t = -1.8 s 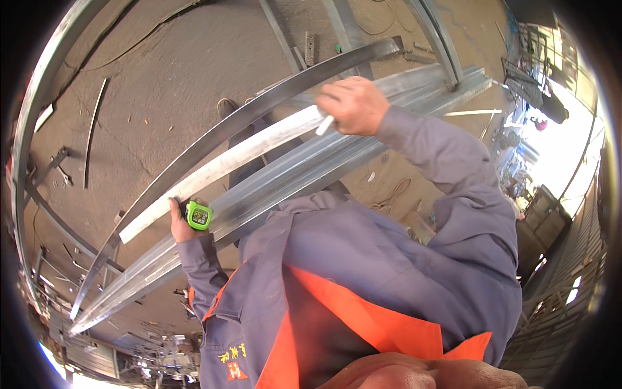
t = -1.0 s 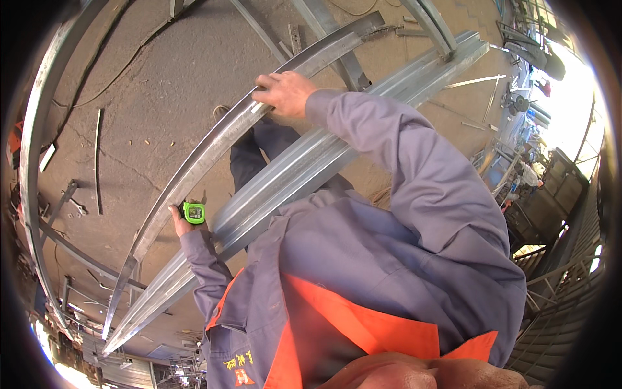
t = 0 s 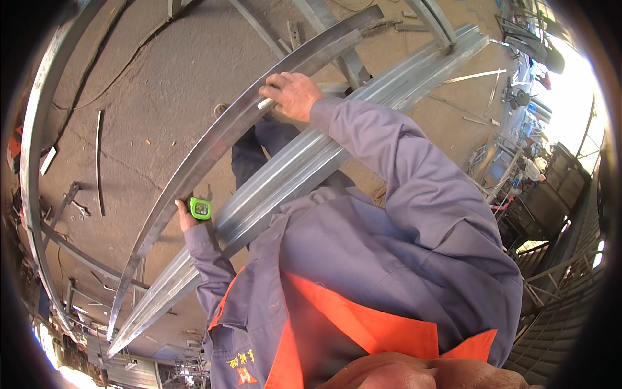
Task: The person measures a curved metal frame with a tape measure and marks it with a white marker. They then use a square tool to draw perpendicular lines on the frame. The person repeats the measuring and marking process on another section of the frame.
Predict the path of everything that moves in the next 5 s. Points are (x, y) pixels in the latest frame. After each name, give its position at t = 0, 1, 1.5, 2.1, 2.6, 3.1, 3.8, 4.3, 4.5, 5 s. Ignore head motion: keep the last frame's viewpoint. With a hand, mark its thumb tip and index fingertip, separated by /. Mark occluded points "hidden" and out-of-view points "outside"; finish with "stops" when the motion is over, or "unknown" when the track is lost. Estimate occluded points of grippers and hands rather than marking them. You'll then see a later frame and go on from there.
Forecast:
green tape measure: (200, 208) (204, 204) (201, 206) (181, 203) (178, 201) (178, 209) (174, 209) stops
white marker: (266, 103) (269, 99) (262, 89) (264, 84) (263, 82) (259, 87) (252, 87) (252, 88) (253, 88) (283, 72)
short curved metal tube: (222, 136) (218, 140) (216, 137) (214, 134) (214, 134) (218, 125) (212, 125) stops
left hand: (175, 200)/(187, 191) (177, 198)/(188, 190) (174, 193)/(187, 190) (164, 195)/(163, 195) (165, 196)/(157, 194) (161, 197)/(153, 195) stops
right hand: (276, 106)/(262, 91) (280, 102)/(266, 88) (272, 96)/(259, 81) (272, 93)/(256, 78) (270, 92)/(255, 77) (267, 94)/(253, 78) (260, 94)/(247, 78) (261, 96)/(247, 80) (261, 96)/(249, 79) (279, 82)/(279, 66)

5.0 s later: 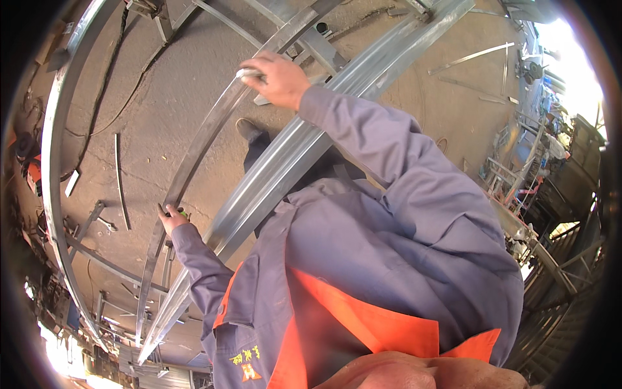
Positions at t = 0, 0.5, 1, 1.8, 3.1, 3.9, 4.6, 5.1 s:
green tape measure: (182, 214) (261, 183) (290, 162) (309, 149) (302, 157) stops
white marker: (249, 73) (357, 69) (366, 17) (321, 15) (318, 10) (324, 3) (315, 6) (324, 6)
short curved metal tube: (204, 134) (234, 91) (234, 91) (223, 106) (233, 90) (244, 78) (244, 81) (242, 83)
left hand: (168, 204)/(159, 204) (225, 172)/(221, 161) (260, 156)/(250, 148) (286, 160)/(274, 144) (278, 168)/(268, 152) stops
right hand: (245, 83)/(245, 68) (346, 72)/(336, 67) (357, 20)/(351, 13) (313, 18)/(304, 7) (314, 18)/(299, 4) (316, 6)/outside stops

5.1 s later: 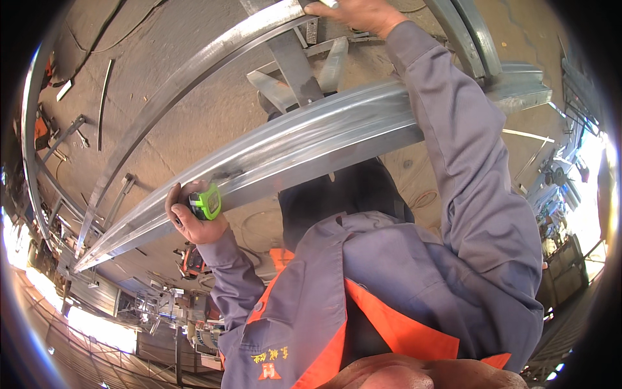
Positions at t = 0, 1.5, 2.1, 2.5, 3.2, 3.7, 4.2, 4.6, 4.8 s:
white marker: (328, 3) (279, 42) (277, 41) (276, 42) (276, 41) (288, 37) (218, 80) stops
short curved metal tube: (165, 94) (150, 114) stops
right hand: (308, 5)/outside (258, 56)/(255, 40) (257, 56)/(252, 39) (256, 57)/(253, 41) (255, 56)/(255, 42) (260, 53)/(256, 42) (197, 96)/(198, 82) stops

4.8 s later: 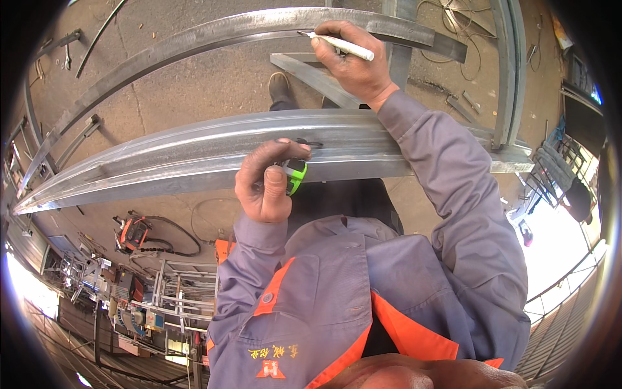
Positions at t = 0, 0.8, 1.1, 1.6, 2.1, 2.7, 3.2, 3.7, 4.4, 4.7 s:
green tape measure: (294, 175) (294, 175) (295, 177) (297, 179) (166, 178) (172, 180) (171, 180) (175, 180) (105, 194) (106, 191)
white marker: (341, 45) (338, 44) (338, 43) (342, 44) (259, 49) (255, 51) (256, 49) (184, 65) stops
right hand: (314, 46)/(317, 34) (311, 44)/(316, 32) (311, 45)/(316, 34) (307, 43)/(309, 33) (231, 52)/(237, 42) (230, 54)/(236, 43) (230, 53)/(237, 42) (162, 75)/(170, 62) (166, 71)/(171, 61) (168, 69)/(172, 59)

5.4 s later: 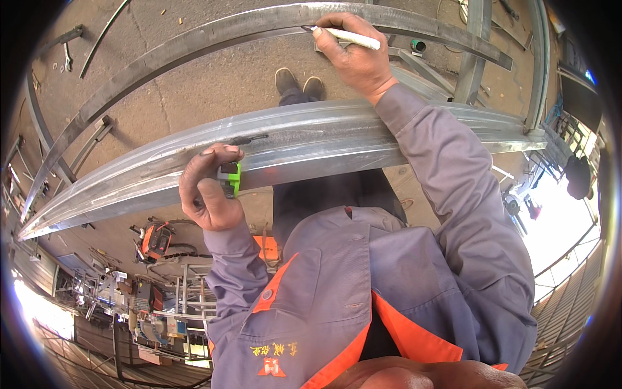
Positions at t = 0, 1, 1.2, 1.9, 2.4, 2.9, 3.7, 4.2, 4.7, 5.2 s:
green tape measure: (230, 179) (233, 183) (232, 185) (230, 185) (232, 185) (155, 208) (127, 202) (125, 202) (130, 199) (129, 206)
white marker: (346, 36) (262, 48) (261, 46) (264, 46) (267, 43) (179, 71) (179, 73) (179, 74) (181, 62) (124, 97)
left hand: (203, 189)/(206, 151) (220, 189)/(229, 153) (222, 195)/(233, 156) (222, 199)/(232, 158) (222, 195)/(236, 158) (141, 208)/(151, 175) (115, 213)/(120, 181) (114, 213)/(119, 181) (114, 200)/(119, 173) (120, 206)/(131, 181)
right hand: (315, 37)/(320, 26) (232, 53)/(235, 43) (232, 52)/(237, 41) (234, 49)/(239, 38) (235, 48)/(240, 37) (156, 81)/(161, 68) unknown

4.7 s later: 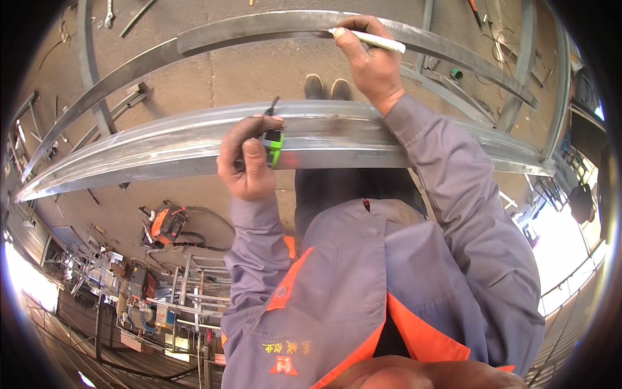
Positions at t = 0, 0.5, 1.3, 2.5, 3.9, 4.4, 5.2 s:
green tape measure: (272, 148) (275, 155) (279, 160) (145, 175) (146, 174) (147, 175) (158, 172)
white marker: (369, 39) (272, 39) (268, 44) (214, 52) (206, 61) (206, 61) (213, 75)
left hand: (250, 143)/(255, 116) (264, 152)/(278, 128) (272, 161)/(290, 140) (132, 172)/(151, 149) (136, 178)/(158, 155) (136, 178)/(158, 155) (147, 162)/(162, 143)
right hand: (332, 35)/(335, 27) (242, 45)/(248, 36) (243, 45)/(251, 36) (189, 57)/(197, 47) (188, 63)/(192, 54) (188, 63)/(192, 54) (185, 72)/(195, 60)

